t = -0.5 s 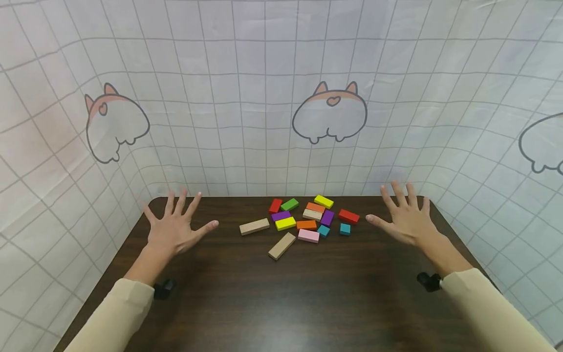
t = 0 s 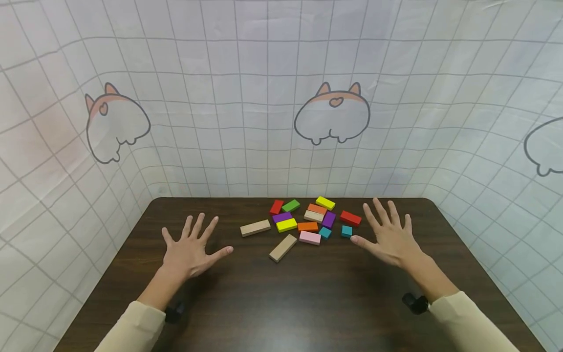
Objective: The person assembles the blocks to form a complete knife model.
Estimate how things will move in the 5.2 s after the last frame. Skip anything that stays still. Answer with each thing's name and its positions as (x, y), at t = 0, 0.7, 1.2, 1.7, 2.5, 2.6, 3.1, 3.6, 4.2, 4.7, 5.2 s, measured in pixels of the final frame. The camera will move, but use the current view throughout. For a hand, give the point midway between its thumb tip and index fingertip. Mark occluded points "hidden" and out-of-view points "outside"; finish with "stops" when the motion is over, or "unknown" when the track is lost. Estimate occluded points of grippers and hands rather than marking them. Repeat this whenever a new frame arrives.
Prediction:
long plain wooden block: (255, 228) (255, 228) (255, 228) (255, 228) (255, 228) (255, 228) (253, 229) (251, 234) (247, 242) stops
left hand: (225, 229) (238, 229) (239, 222) (242, 223) (247, 226) (247, 226) (245, 228) (242, 232) (238, 241) stops
right hand: (355, 218) (317, 229) (300, 230) (292, 233) (287, 236) (286, 238) (285, 247) (289, 250) (292, 249) stops

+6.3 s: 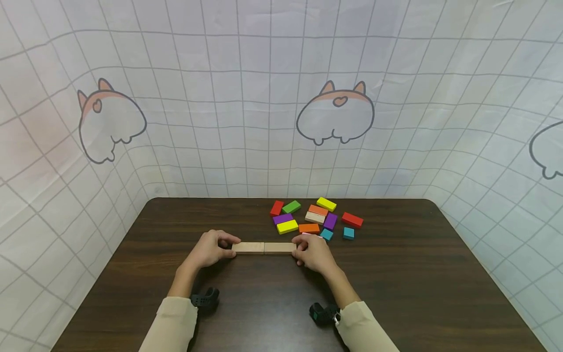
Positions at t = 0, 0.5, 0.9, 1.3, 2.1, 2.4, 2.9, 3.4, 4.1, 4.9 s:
right hand: (291, 245) (290, 242) (288, 242) (288, 242) (316, 222) (345, 216) (360, 217) (354, 219) (355, 220) (350, 230)

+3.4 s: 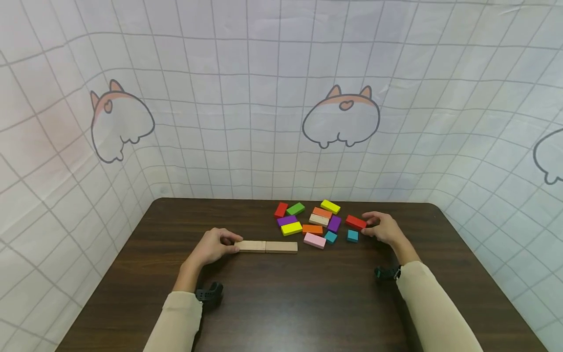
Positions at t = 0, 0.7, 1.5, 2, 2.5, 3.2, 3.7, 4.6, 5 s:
red block: (356, 223) (359, 224) (354, 233) (327, 254) (317, 257) (315, 251) (312, 248) stops
right hand: (358, 221) (358, 223) (354, 232) (327, 253) (319, 255) (317, 249) (314, 246) stops

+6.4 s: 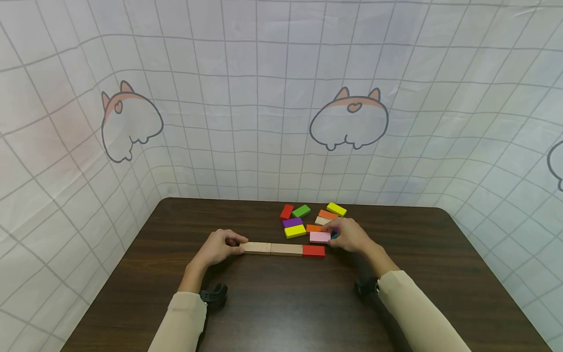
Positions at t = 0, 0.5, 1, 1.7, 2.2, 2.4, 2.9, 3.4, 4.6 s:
pink block: (320, 237) (329, 233) (341, 246) (340, 258) (338, 253) stops
right hand: (323, 234) (330, 232) (343, 244) (341, 254) (338, 251) stops

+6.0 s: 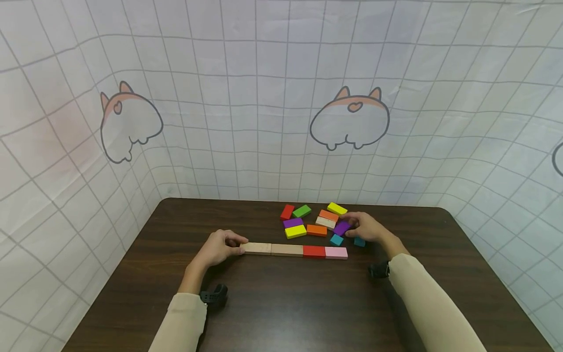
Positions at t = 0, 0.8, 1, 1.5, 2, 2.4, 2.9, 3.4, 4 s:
purple block: (341, 228) (343, 229) (345, 228) (354, 229) (360, 239) (363, 252) (361, 253) stops
right hand: (339, 224) (344, 226) (346, 225) (354, 226) (360, 237) (363, 248) (361, 251) stops

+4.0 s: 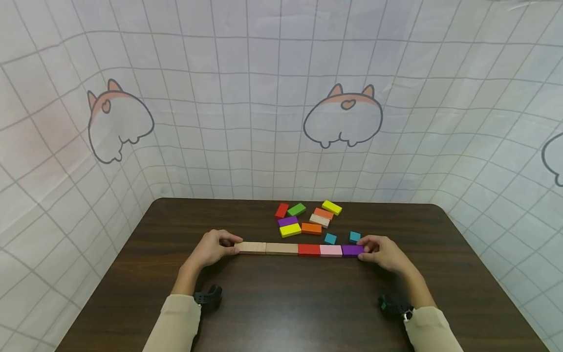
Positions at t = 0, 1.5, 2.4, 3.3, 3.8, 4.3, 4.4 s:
orange block: (311, 228) (311, 228) (311, 228) (310, 229) (311, 229) (313, 236) (312, 240)
right hand: (354, 248) (355, 240) (315, 225) (312, 229) (314, 228) (316, 235) (316, 239)

